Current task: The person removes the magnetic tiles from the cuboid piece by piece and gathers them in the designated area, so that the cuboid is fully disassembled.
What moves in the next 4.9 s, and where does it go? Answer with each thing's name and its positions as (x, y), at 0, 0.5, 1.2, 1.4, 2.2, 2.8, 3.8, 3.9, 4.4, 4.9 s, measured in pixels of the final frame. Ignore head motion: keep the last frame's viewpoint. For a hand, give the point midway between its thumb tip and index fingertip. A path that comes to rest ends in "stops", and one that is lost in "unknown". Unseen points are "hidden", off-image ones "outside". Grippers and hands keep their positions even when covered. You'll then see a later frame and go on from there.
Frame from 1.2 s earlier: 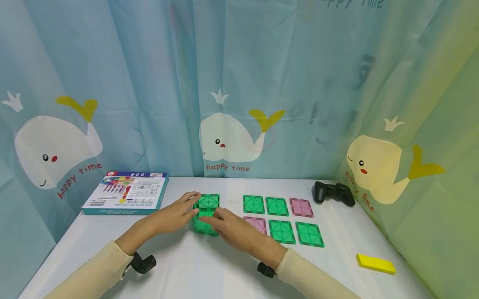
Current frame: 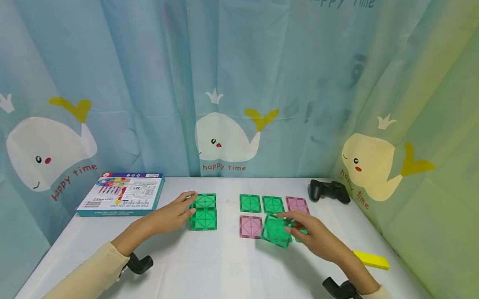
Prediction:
green square magnetic tile: (277, 231) (316, 261) stops
green square magnetic tile: (205, 201) (205, 201) (205, 201) (205, 201) (205, 201) (206, 201) (211, 198) (213, 197) (229, 185) (259, 194)
right hand: (290, 225) (327, 247) (323, 255) (321, 255) (253, 212) (217, 198) (221, 197) (222, 195) (240, 181) (272, 192)

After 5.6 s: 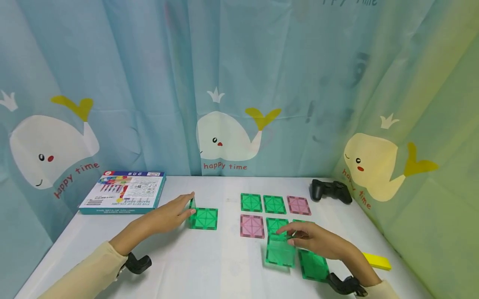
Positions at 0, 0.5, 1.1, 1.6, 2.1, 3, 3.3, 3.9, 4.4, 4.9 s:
green square magnetic tile: (281, 251) (285, 263) stops
green square magnetic tile: (205, 218) (205, 218) (205, 218) (205, 218) (205, 218) (207, 218) (206, 216) (218, 212) (246, 223) (253, 254)
right hand: (293, 238) (294, 250) (291, 253) (276, 237) (237, 215) (218, 217) (217, 210) (230, 205) (259, 213) (265, 242)

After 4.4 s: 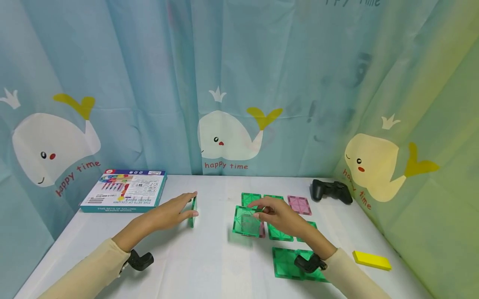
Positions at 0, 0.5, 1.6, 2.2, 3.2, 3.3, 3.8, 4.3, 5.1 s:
green square magnetic tile: (247, 222) (254, 253) (253, 261) (253, 261) (253, 261) (253, 261) (253, 261) (253, 261) hidden
green square magnetic tile: (194, 210) hidden hidden (194, 210) (194, 209) (194, 210) (204, 215) (217, 212) (252, 254)
right hand: (260, 213) (265, 241) (250, 237) (207, 212) (202, 211) (203, 212) (214, 217) (227, 213) (261, 253)

